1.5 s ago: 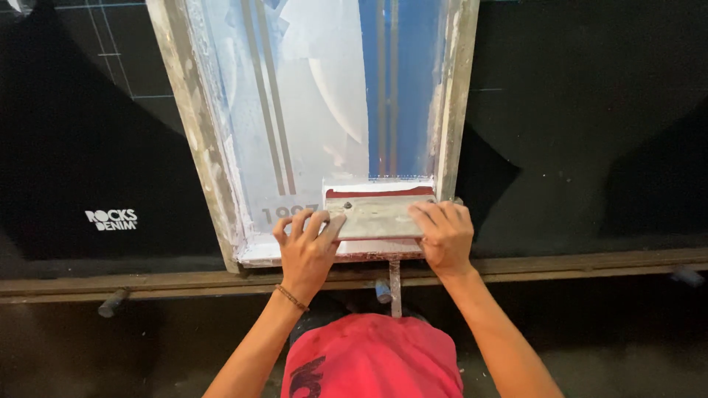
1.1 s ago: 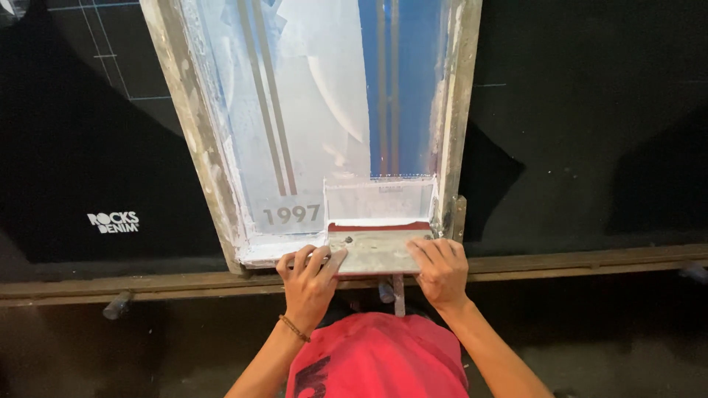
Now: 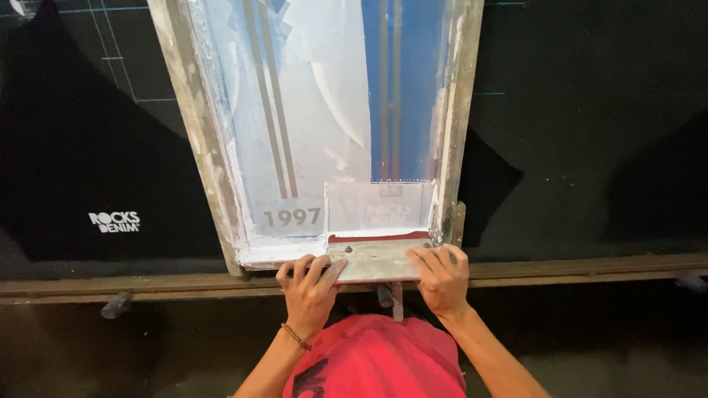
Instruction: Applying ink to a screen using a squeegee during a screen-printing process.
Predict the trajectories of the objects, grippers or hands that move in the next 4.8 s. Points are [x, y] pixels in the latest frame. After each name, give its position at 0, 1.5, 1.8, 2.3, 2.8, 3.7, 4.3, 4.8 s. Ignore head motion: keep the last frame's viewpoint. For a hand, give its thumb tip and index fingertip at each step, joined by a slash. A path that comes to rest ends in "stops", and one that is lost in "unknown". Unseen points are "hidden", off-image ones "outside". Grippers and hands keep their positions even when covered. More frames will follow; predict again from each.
metal squeegee with red blade: [378, 259] [378, 265] [378, 269] [411, 213] [463, 165] [465, 159] [469, 149] [463, 148]
wooden-framed printing screen: [329, 125] [329, 125] [329, 125] [329, 125] [338, 115] [333, 110] [329, 109] [332, 116]
left hand: [337, 276]/[343, 258] [331, 280]/[340, 265] [332, 287]/[340, 265] [306, 227]/[291, 203] [237, 193]/[208, 180] [224, 185]/[212, 174] stops
right hand: [417, 261]/[409, 246] [406, 271]/[404, 254] [411, 274]/[407, 260] [433, 227]/[438, 232] [447, 192]/[458, 192] [453, 185]/[460, 193] [452, 177]/[460, 182] [456, 179]/[465, 183]

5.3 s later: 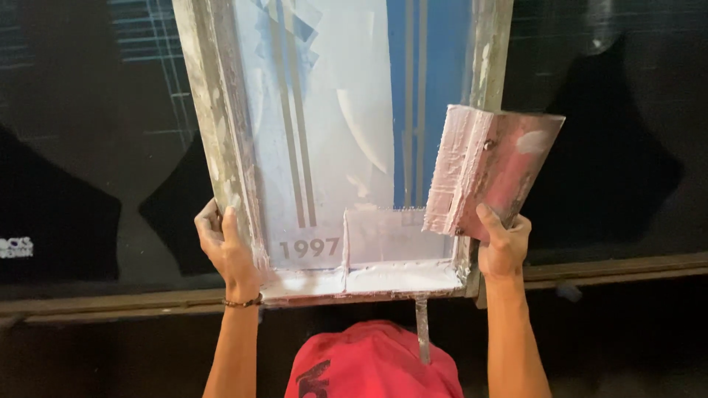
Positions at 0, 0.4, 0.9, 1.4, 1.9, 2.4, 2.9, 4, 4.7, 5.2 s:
metal squeegee with red blade: [489, 172] [486, 173] [486, 176] [493, 168] [488, 170] [488, 168] [485, 169] [480, 171] [478, 175] [388, 253]
wooden-framed printing screen: [348, 142] [348, 143] [353, 142] [348, 148] [344, 151] [346, 152] [346, 153] [350, 156] [352, 155] [349, 161]
left hand: [233, 206]/[222, 199] [234, 207]/[220, 198] [224, 201]/[223, 180] [218, 204]/[224, 180] [220, 209]/[222, 183] [221, 208]/[223, 184] [219, 207]/[221, 183] [226, 205]/[224, 183] [235, 203]/[224, 184] [344, 256]/[345, 227]
right hand: [478, 202]/[484, 218] [470, 204]/[478, 219] [473, 205]/[480, 214] [478, 204]/[486, 220] [478, 206]/[482, 222] [479, 203]/[484, 221] [474, 201]/[481, 222] [466, 195]/[479, 221] [465, 201]/[478, 226] [416, 258]/[435, 258]

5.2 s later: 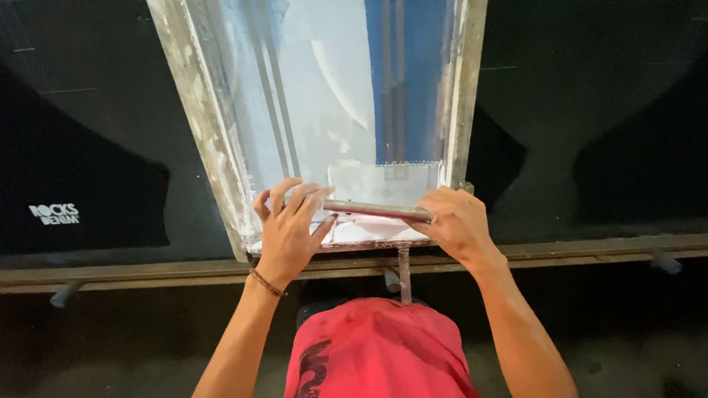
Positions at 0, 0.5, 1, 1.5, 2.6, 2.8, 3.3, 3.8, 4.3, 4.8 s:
metal squeegee with red blade: [378, 214] [378, 194] [366, 210] [358, 219] [380, 224] [379, 226] [385, 194] [386, 233] [386, 196] [385, 242]
left hand: [333, 218]/[333, 188] [331, 186]/[326, 177] [321, 214]/[313, 206] [317, 227]/[307, 219] [338, 228]/[334, 218] [337, 225]/[333, 216] [347, 204]/[338, 195] [340, 252]/[342, 245] [343, 209]/[340, 205] [336, 264]/[346, 245]
right hand: [407, 220]/[426, 220] [405, 201]/[423, 201] [398, 211]/[413, 202] [390, 220]/[406, 208] [408, 227]/[420, 218] [409, 227]/[422, 216] [416, 202]/[428, 193] [430, 243]/[414, 226] [431, 191]/[415, 192] [427, 245]/[417, 233]

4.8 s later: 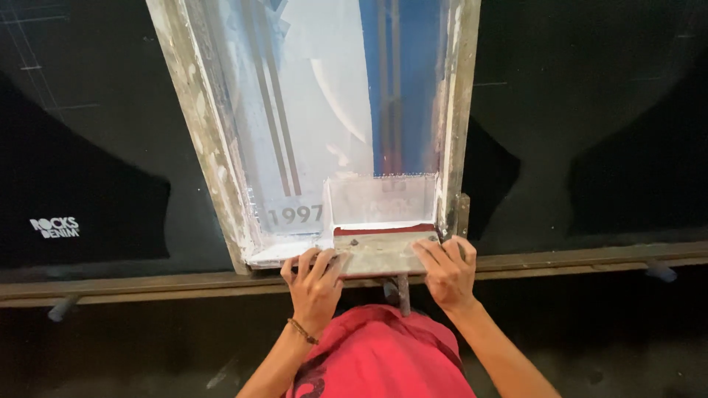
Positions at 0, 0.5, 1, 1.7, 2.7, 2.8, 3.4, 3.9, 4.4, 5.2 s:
metal squeegee with red blade: [385, 250] [388, 211] [386, 249] [383, 255] [451, 182] [461, 175] [464, 157] [460, 150] [467, 137] [469, 139]
wooden-framed printing screen: [330, 124] [330, 124] [330, 124] [330, 124] [341, 115] [343, 115] [338, 104] [332, 106] [336, 108] [327, 110]
left hand: [337, 271]/[346, 252] [343, 228]/[341, 226] [341, 270]/[348, 252] [338, 274]/[346, 257] [263, 209]/[224, 193] [253, 206]/[217, 190] [230, 184]/[218, 172] [227, 185]/[218, 174] [223, 184]/[217, 180] [215, 180]/[209, 174]
right hand: [426, 252]/[416, 240] [426, 210]/[420, 209] [425, 252]/[417, 238] [418, 262]/[414, 246] [455, 204]/[473, 181] [456, 199]/[470, 182] [458, 183]/[461, 197] [456, 174]/[462, 190] [460, 166]/[468, 188] [465, 170]/[464, 182]

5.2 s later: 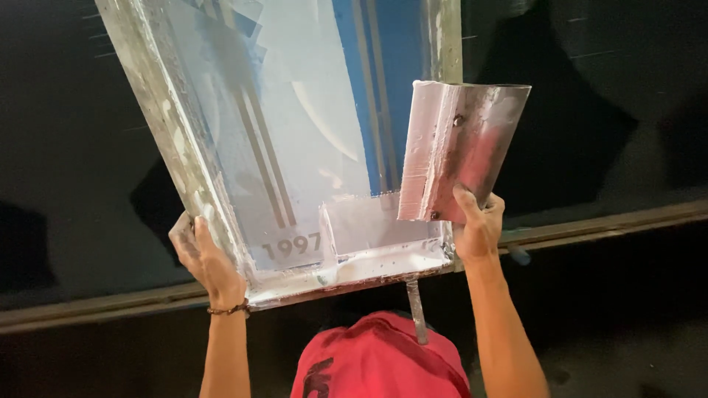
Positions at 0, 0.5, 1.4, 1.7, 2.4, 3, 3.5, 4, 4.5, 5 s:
metal squeegee with red blade: [459, 151] [467, 154] [468, 157] [469, 156] [462, 160] [457, 160] [461, 155] [444, 172] [374, 255] [374, 260]
wooden-framed printing screen: [310, 136] [315, 133] [318, 149] stops
left hand: [202, 214]/[197, 209] [205, 208]/[191, 198] [208, 212]/[201, 202] [209, 215]/[207, 207] [203, 217]/[191, 207] [199, 212]/[190, 194] [202, 210]/[192, 191] [219, 215]/[185, 203] [336, 259]/[325, 248] [337, 272]/[326, 263]
right hand: [458, 184]/[459, 195] [462, 190]/[461, 198] [462, 192]/[461, 197] [462, 191]/[463, 195] [456, 192]/[463, 209] [453, 186]/[460, 208] [456, 183]/[463, 206] [442, 202]/[448, 204] [403, 254]/[414, 244] [400, 256]/[414, 250]

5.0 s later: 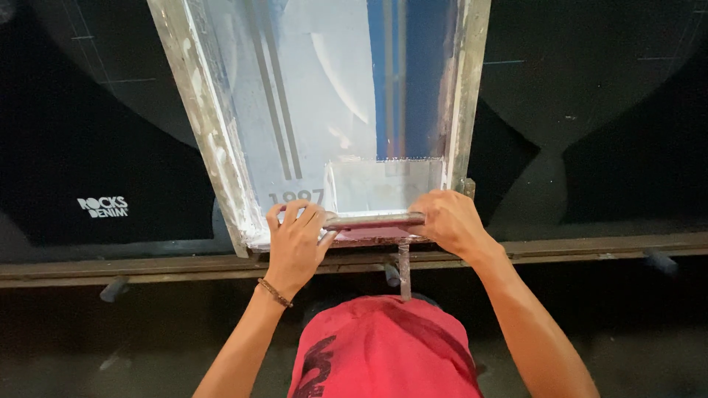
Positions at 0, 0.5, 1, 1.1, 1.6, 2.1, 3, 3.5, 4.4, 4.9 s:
metal squeegee with red blade: [374, 226] [379, 206] [384, 229] [384, 236] [389, 196] [383, 237] [382, 239] [379, 247] [421, 184] [467, 151]
left hand: [337, 232]/[327, 222] [339, 205]/[328, 201] [333, 247]/[343, 232] [332, 255]/[343, 238] [331, 209]/[345, 199] [330, 253]/[342, 237] [325, 257]/[341, 239] [325, 268]/[340, 247] [303, 197]/[285, 177] [233, 182]/[207, 170]
right hand: [400, 225]/[414, 221] [403, 200]/[420, 197] [425, 230]/[414, 222] [422, 237]/[413, 230] [413, 209]/[422, 193] [416, 236]/[415, 227] [418, 244]/[413, 229] [415, 251]/[407, 238] [438, 201]/[450, 209] [456, 174]/[462, 195]

